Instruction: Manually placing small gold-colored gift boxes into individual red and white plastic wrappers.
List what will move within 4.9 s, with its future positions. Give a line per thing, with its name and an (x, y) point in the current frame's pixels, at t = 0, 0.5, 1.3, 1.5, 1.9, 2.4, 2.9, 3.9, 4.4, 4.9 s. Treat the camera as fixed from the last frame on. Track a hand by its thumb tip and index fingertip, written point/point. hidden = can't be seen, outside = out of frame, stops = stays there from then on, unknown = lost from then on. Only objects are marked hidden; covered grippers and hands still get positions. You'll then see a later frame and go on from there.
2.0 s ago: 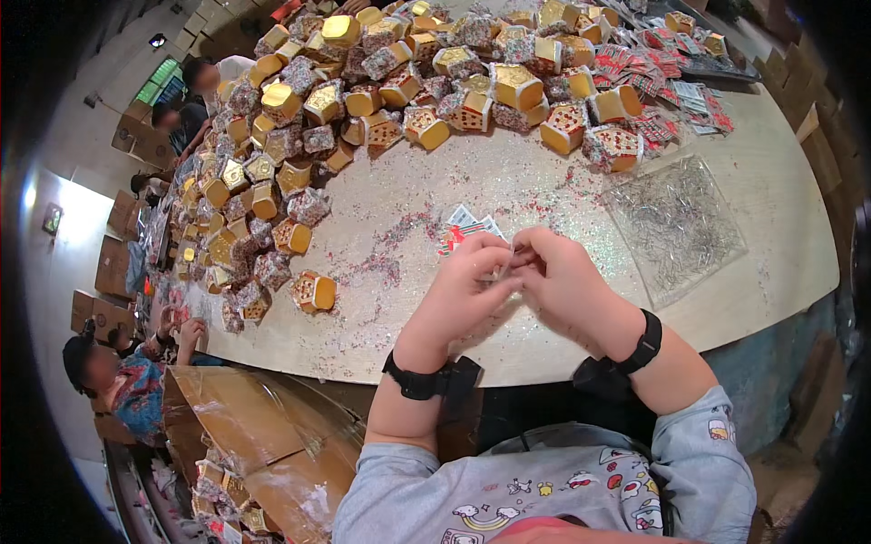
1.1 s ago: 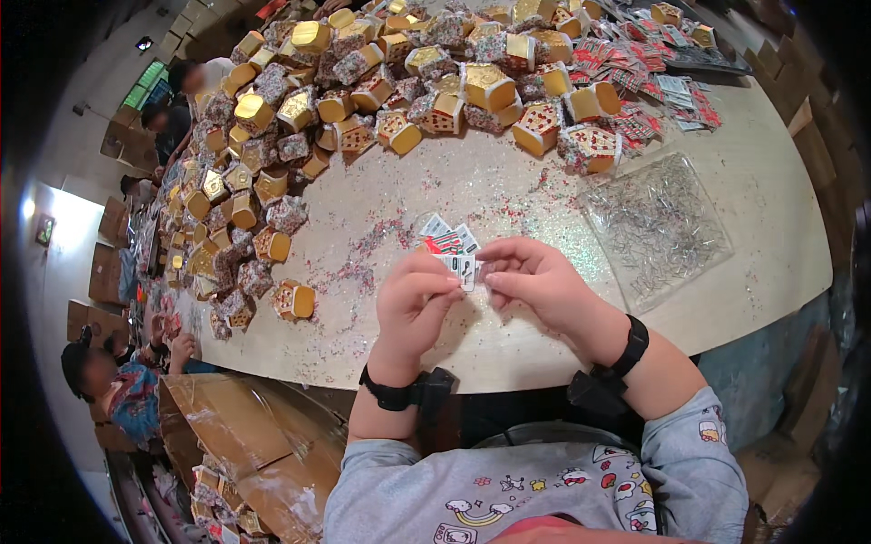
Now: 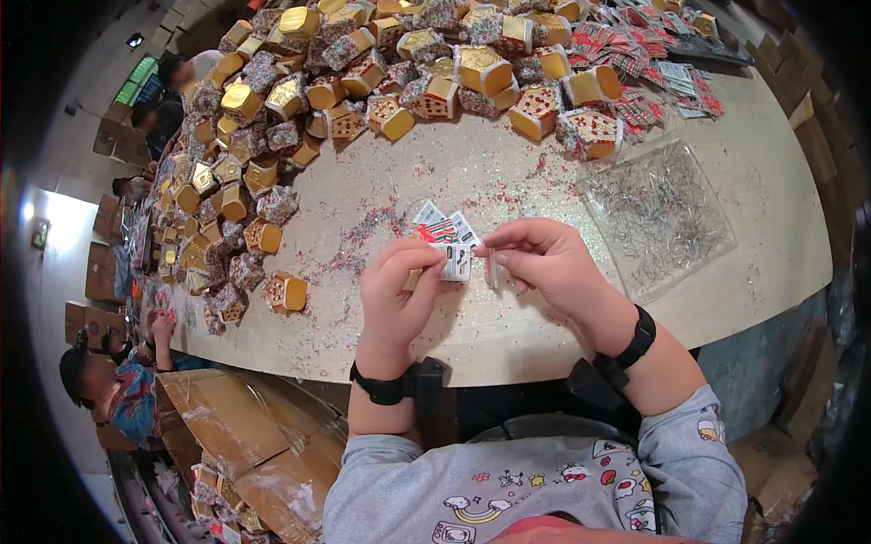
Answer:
gold glitter-roofed house ornament: (286, 292) (286, 292) (286, 292) (286, 292) (286, 292) (286, 292) (298, 274) (399, 277) stops
red and white striped tag: (455, 262) (458, 263) (476, 286) (479, 293) (467, 303) (480, 293) (478, 295) (458, 286) (458, 289) (459, 300)
left hand: (439, 263)/(437, 257) (462, 271)/(457, 266) (470, 275)/(465, 256) (474, 282)/(473, 268) (477, 286)/(472, 284) (354, 262)/(335, 241) (296, 273)/(291, 258) (335, 279)/(406, 233) (332, 282)/(401, 234) (335, 294)/(401, 235)
right hand: (493, 254)/(479, 243) (489, 280)/(473, 250) (483, 276)/(468, 272) (483, 284)/(470, 281) (487, 285)/(474, 286) (484, 283)/(477, 281) (476, 285)/(470, 280) (482, 287)/(473, 282) stops

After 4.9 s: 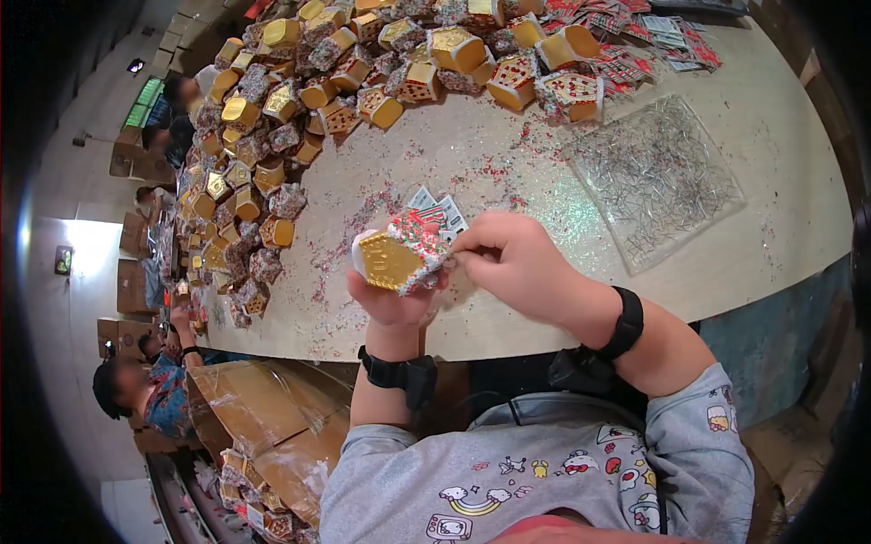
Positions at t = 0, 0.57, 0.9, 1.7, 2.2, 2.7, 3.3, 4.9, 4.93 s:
gold glitter-roofed house ornament: (396, 256) (393, 258) (392, 264) (321, 264) stops
red and white striped tag: (448, 274) (452, 286) (426, 278) (362, 259) stops
red and white striped tag: hidden hidden hidden (401, 236) (412, 242) (403, 239) (397, 244) (395, 276) (398, 276)
left hand: (332, 276)/(393, 216) (325, 273)/(388, 218) (320, 287)/(385, 224) (307, 290)/(283, 277) (408, 257)/(396, 227) (405, 256)/(391, 212) (405, 263)/(412, 252) (412, 272)/(413, 267) (419, 273)/(420, 264)
right hand: (465, 261)/(458, 254) (451, 275)/(444, 270) (450, 270)/(449, 269) (462, 250)/(459, 242) (472, 236)/(467, 229) (474, 234)/(473, 229) (552, 234)/(558, 232) (660, 182)/(659, 173) (660, 180)/(659, 172)

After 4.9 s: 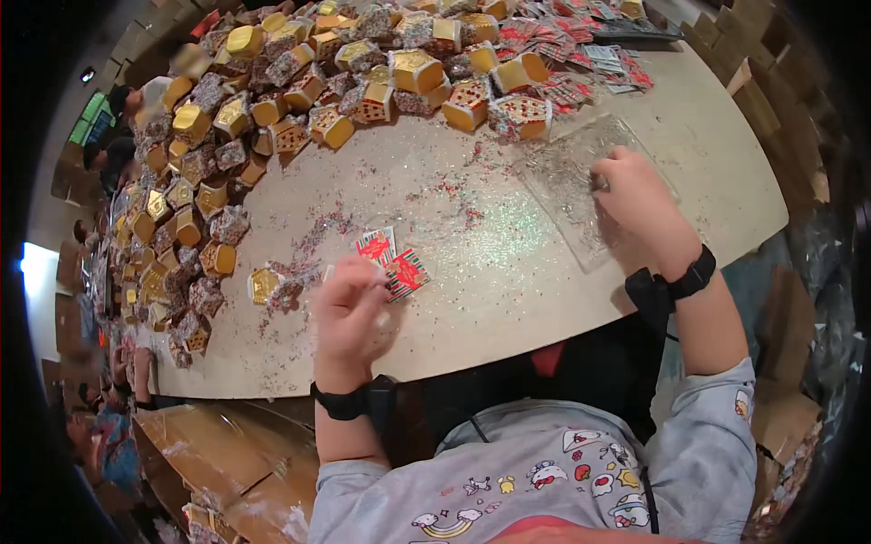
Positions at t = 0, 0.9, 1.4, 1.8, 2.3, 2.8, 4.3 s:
red and white striped tag: (380, 282) (358, 274) (368, 271) (368, 268) (369, 255) (384, 256) (366, 266)
left hand: (381, 289)/(382, 279) (349, 275)/(348, 254) (359, 282)/(362, 254) (366, 285)/(375, 258) (373, 279)/(367, 246) (380, 280)/(387, 271) (396, 297)/(381, 288)
right hand: (602, 188)/(600, 181) (616, 153)/(616, 150) (604, 143)/(604, 148) (411, 223)/(413, 221) (406, 250)/(408, 244) (402, 255)/(405, 251) (395, 293)/(383, 290)

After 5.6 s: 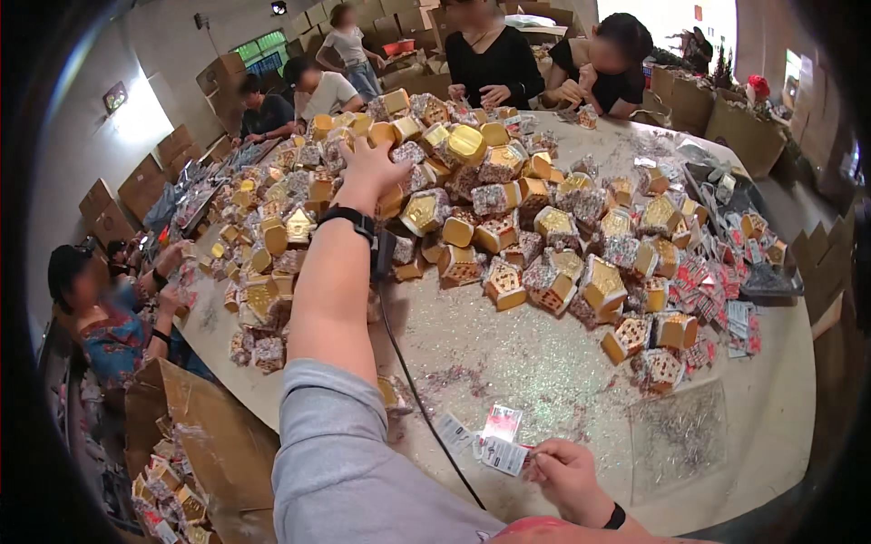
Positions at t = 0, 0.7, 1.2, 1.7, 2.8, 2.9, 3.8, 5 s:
gold glitter-roofed house ornament: hidden hidden hidden (437, 417) (445, 459) stops
gold glitter-roofed house ornament: hidden (458, 291) (490, 400) (498, 382) stops
red and white striped tag: (504, 454) (492, 462) (494, 470) (488, 473) (500, 487) (500, 488) (502, 487) (498, 481)
left hand: (408, 164)/(386, 140) (446, 310)/(453, 268) (453, 437)/(456, 379) (442, 430)/(423, 390) (385, 445)/(443, 427) (386, 445)/(442, 427) (382, 445)/(430, 424) (392, 460)/(433, 427)
right hand: (535, 460)/(527, 458) (510, 473)/(502, 469) (508, 464)/(501, 460) (494, 467)/(488, 463) (505, 480)/(501, 474) (506, 480)/(501, 474) stops

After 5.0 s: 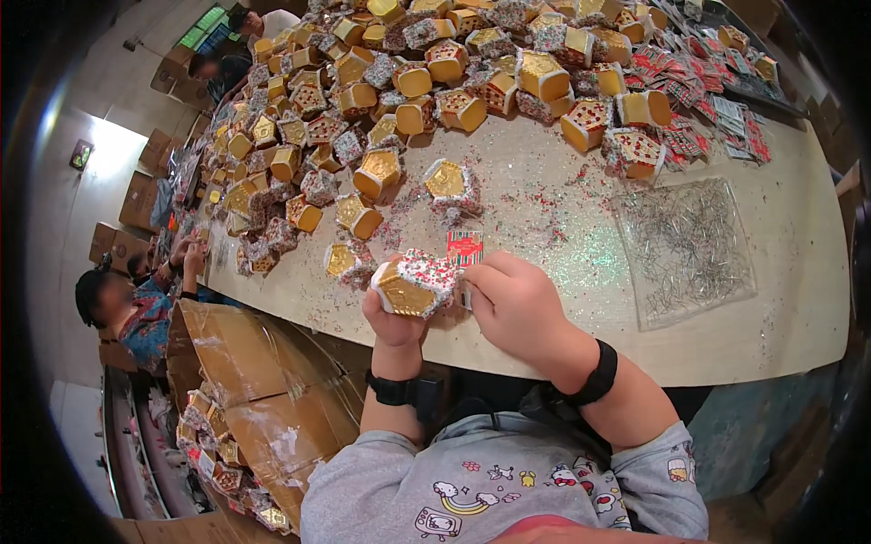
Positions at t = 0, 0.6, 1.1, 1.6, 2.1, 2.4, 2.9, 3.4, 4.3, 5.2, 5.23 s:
gold glitter-roofed house ornament: (414, 284) (402, 284) (409, 286) (331, 263) (344, 264) (354, 265) stops
red and white striped tag: (467, 296) (466, 303) (465, 308) (397, 271) stops
red and white striped tag: hidden hidden hidden (444, 285) (444, 285) (457, 279) (454, 297) (456, 293) (431, 304) (432, 298) (432, 296)
left hand: (361, 292)/(402, 254) (344, 282)/(393, 252) (353, 287)/(399, 254) (286, 250)/(302, 241) (419, 274)/(411, 239) (454, 305)/(455, 265) (449, 313)/(460, 284) (454, 308)/(455, 279) (438, 319)/(425, 277) (438, 319)/(415, 269) (440, 318)/(416, 269)
right hand: (474, 289)/(470, 282) (453, 299)/(449, 289) (454, 295)/(456, 290) (466, 275)/(471, 274) (479, 256)/(485, 256) (503, 233)/(503, 240) (526, 239)/(530, 242) (712, 255)/(710, 245) (734, 223)/(733, 223) (577, 239)/(580, 226) (554, 244)/(556, 232)

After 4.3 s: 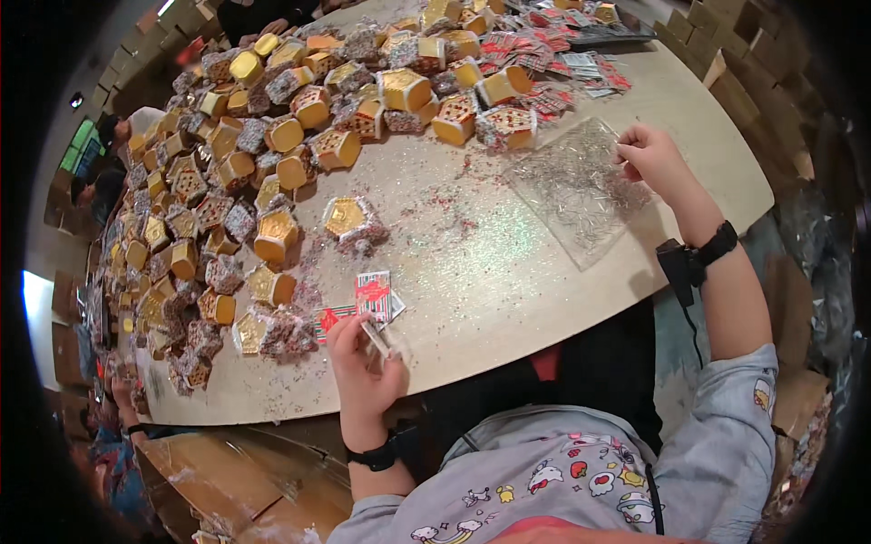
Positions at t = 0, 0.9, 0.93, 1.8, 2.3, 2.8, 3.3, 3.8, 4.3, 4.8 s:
gold glitter-roofed house ornament: (354, 223) (354, 223) (354, 223) (354, 223) (354, 223) (354, 223) (354, 223) (356, 227) (310, 224) (286, 228)
red and white striped tag: (377, 339) (374, 333) (374, 332) (389, 324) (391, 319) (401, 331) (397, 345) (399, 315) stops
left hand: (389, 354)/(359, 317) (388, 355)/(346, 314) (390, 354)/(348, 313) (406, 341)/(382, 319) (403, 325)/(396, 324) (409, 336)/(394, 311) (394, 341)/(382, 344) (355, 236)/(360, 194) (325, 239)/(305, 192) (302, 253)/(274, 207)
right hand: (618, 148)/(618, 149) (487, 217)/(485, 205) (468, 231)/(465, 220) (394, 299)/(391, 292) (399, 305)/(392, 309) (406, 327)/(399, 333) (396, 336)/(389, 344) (396, 292)/(385, 294) (394, 308)/(386, 309) (397, 304)/(390, 303)

